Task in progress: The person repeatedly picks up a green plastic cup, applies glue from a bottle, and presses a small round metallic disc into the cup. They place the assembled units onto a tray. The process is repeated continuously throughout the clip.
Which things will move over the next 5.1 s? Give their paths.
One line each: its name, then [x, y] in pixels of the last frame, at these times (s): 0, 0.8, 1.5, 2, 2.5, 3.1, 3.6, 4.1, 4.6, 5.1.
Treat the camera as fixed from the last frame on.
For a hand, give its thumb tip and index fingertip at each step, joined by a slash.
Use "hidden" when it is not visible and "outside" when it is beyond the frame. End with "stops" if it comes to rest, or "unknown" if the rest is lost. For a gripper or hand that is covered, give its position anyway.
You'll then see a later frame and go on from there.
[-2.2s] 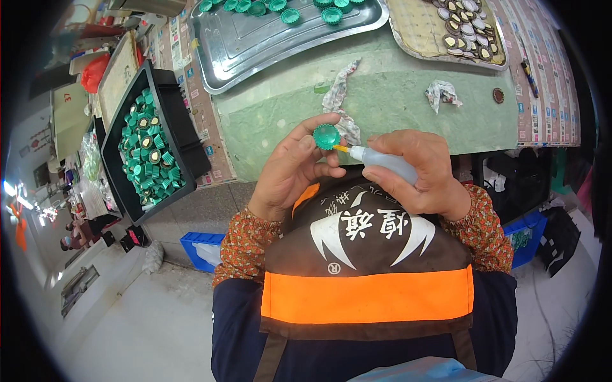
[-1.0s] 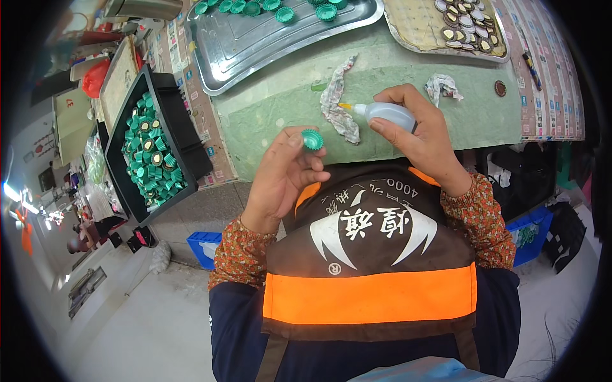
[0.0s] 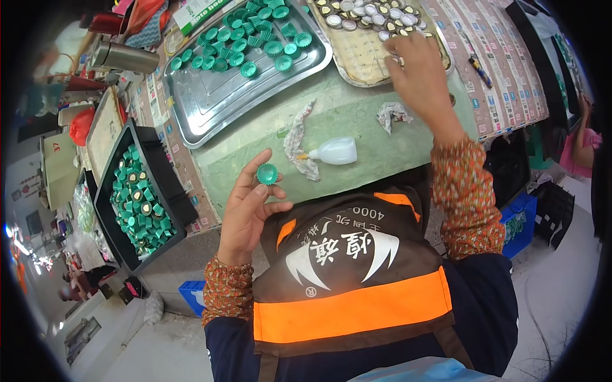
green fluted plastic cup: [267, 174] [274, 166] [288, 167] [287, 168] [293, 171] [298, 178] [300, 180] [306, 186] hidden hidden
brown disc with gold center: hidden hidden [364, 128] [364, 128] [313, 170] [301, 179] [304, 182] [306, 189] hidden hidden
left hand: [262, 180]/[265, 153] [268, 173]/[278, 149] [279, 173]/[288, 144] [275, 172]/[289, 145] [277, 171]/[300, 156] [283, 174]/[305, 161] [300, 183]/[307, 166] [304, 190]/[302, 176] [129, 202]/[131, 176] [252, 68]/[250, 60]
right hand: [389, 63]/[388, 46] [380, 46]/[380, 40] [372, 121]/[366, 108] [374, 135]/[368, 118] [327, 180]/[314, 156] [317, 190]/[300, 165] [314, 194]/[310, 174] [311, 194]/[317, 187] [342, 162]/[332, 139] [359, 152]/[337, 129]

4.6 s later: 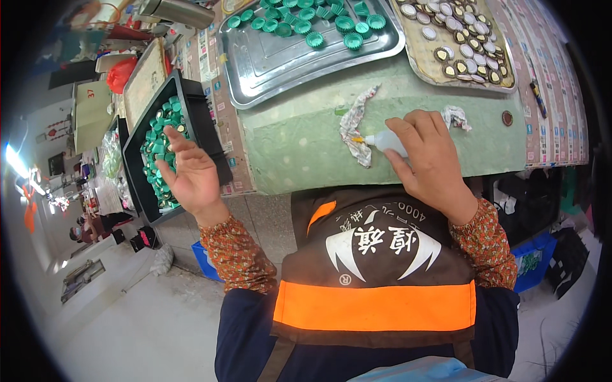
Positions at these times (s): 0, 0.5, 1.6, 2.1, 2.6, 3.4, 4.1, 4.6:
white glue bottle with yellow nozzle: [388, 142] [396, 138] [395, 141] [395, 182] [391, 183] [403, 167] [393, 139] [404, 134]
green fluted plastic cup: [315, 40] hidden [355, 151] [345, 152] [347, 155] [338, 158] [325, 153] [334, 141]
left hand: [163, 154]/[170, 127] [316, 40]/[316, 32] [342, 148]/[361, 133] [328, 151]/[355, 135] [331, 156]/[357, 138] [322, 152]/[343, 149] [329, 166]/[321, 137] [322, 142]/[335, 125]
right hand: [397, 153]/[393, 127] [413, 147]/[398, 119] [388, 154]/[387, 124] [384, 192]/[388, 165] [380, 193]/[386, 171] [391, 174]/[395, 154] [390, 142]/[395, 127] [447, 57]/[447, 41]

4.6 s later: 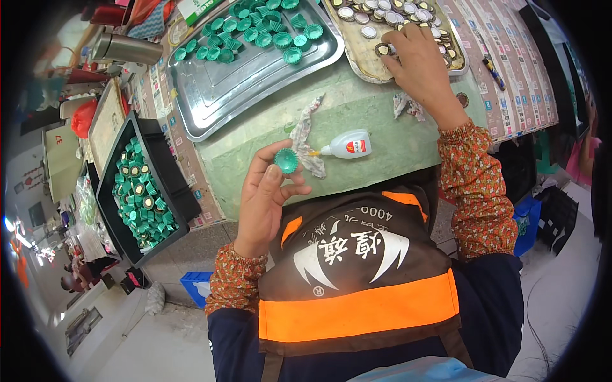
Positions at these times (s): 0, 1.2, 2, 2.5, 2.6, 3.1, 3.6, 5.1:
white glue bottle with yellow nozzle: [348, 145] [348, 145] [348, 145] [348, 145] [348, 145] [348, 145] [332, 145] [352, 164]
green fluted plastic cup: [286, 160] [309, 172] [311, 175] [314, 180] [314, 181] [238, 169] hidden hidden
brown disc with gold center: [383, 50] [312, 174] [311, 179] [313, 185] [313, 186] [236, 173] hidden hidden
left hand: [273, 164]/[285, 143] [295, 173]/[316, 155] [313, 179]/[310, 162] [315, 186]/[309, 169] [315, 187]/[310, 171] [222, 178]/[227, 160] [264, 54]/[260, 46] [281, 147]/[305, 127]
right hand: [390, 53]/[389, 37] [333, 185]/[312, 158] [326, 189]/[325, 169] [322, 187]/[327, 178] [322, 186]/[326, 177] [324, 179]/[328, 159] [356, 155]/[332, 129] [347, 177]/[344, 144]

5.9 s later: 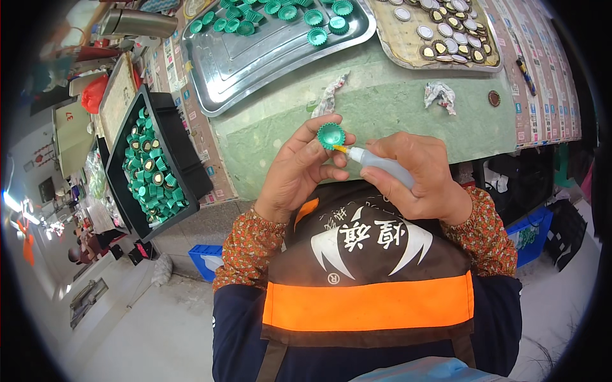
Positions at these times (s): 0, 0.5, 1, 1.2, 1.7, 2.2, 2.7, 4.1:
white glue bottle with yellow nozzle: [384, 168] [392, 147] [376, 163] [368, 167] [372, 162] [366, 136] [370, 133] [370, 133]
green fluted plastic cup: [331, 137] [318, 140] [307, 145] [308, 147] [305, 148] [304, 148] [311, 135] [317, 140]
left hand: [318, 139]/[336, 117] [298, 139]/[322, 135] [303, 149]/[304, 136] [308, 153]/[305, 137] [311, 165]/[297, 137] [309, 163]/[294, 136] [307, 147]/[304, 118] [310, 150]/[315, 126]
right hand: [370, 175]/[375, 154] [376, 156]/[381, 131] [359, 170]/[365, 144] [353, 171]/[357, 147] [360, 167]/[366, 147] [363, 133]/[369, 120] [427, 30]/[430, 20] [403, 117]/[427, 110]

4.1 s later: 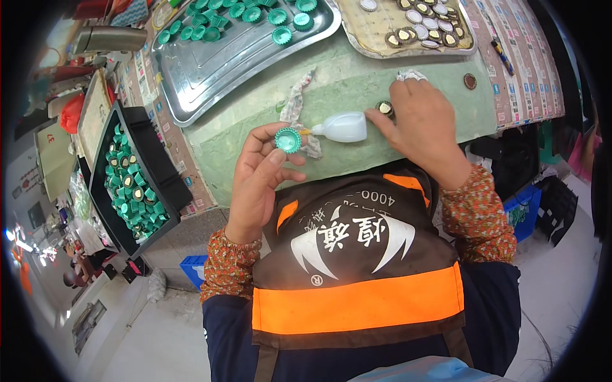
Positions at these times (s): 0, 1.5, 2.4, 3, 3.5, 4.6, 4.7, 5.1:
white glue bottle with yellow nozzle: [342, 127] [342, 127] [342, 127] [342, 127] [331, 131] [360, 92] [353, 102] [346, 115]
green fluted plastic cup: [288, 140] [308, 150] [313, 157] [289, 157] [206, 157] hidden hidden hidden
green fluted plastic cup: [281, 36] [281, 36] [281, 36] [281, 36] [281, 36] [329, 100] [327, 111] [323, 132]
brown disc with gold center: [384, 109] [312, 152] [313, 161] [289, 158] [204, 160] hidden hidden hidden
left hand: [280, 151]/[284, 126] [298, 157]/[309, 132] [311, 161]/[309, 145] [288, 156]/[287, 147] [184, 172]/[192, 149] [324, 100]/[319, 86] [326, 118]/[328, 102] [318, 143]/[324, 118]
right hand: [375, 108]/[399, 99] [327, 167]/[315, 138] [327, 166]/[331, 150] [325, 152]/[327, 147] [341, 149]/[340, 133] [346, 105]/[353, 88] [338, 113]/[345, 95] [330, 126]/[336, 112]

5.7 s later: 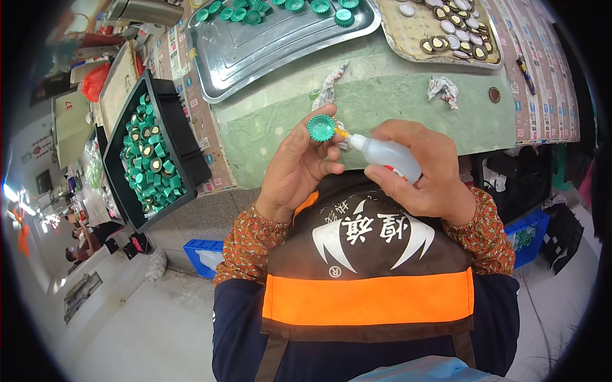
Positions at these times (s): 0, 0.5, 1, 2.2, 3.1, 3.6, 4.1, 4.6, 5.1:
white glue bottle with yellow nozzle: [389, 159] [386, 170] [384, 173] [373, 125] stops
green fluted plastic cup: [321, 128] [331, 136] [334, 141] [301, 135] [323, 130] [332, 134] [338, 138] [340, 145] [340, 145]
brown disc with gold center: hidden hidden hidden hidden [416, 115] [417, 115] [352, 142] [347, 146] [342, 149]
left hand: [297, 126]/[330, 109] [310, 132]/[339, 113] [312, 133]/[343, 119] [289, 134]/[302, 113] [312, 130]/[330, 110] [318, 138]/[332, 117] [324, 138]/[342, 121] [330, 145]/[346, 127] [340, 150]/[346, 131]
right hand: [376, 169]/[379, 134] [370, 178]/[374, 154] [372, 176]/[376, 158] [375, 109]/[380, 96] [425, 109]/[431, 107] [422, 127]/[426, 110] [364, 156]/[360, 128] [360, 161]/[355, 135] [353, 161]/[351, 139]

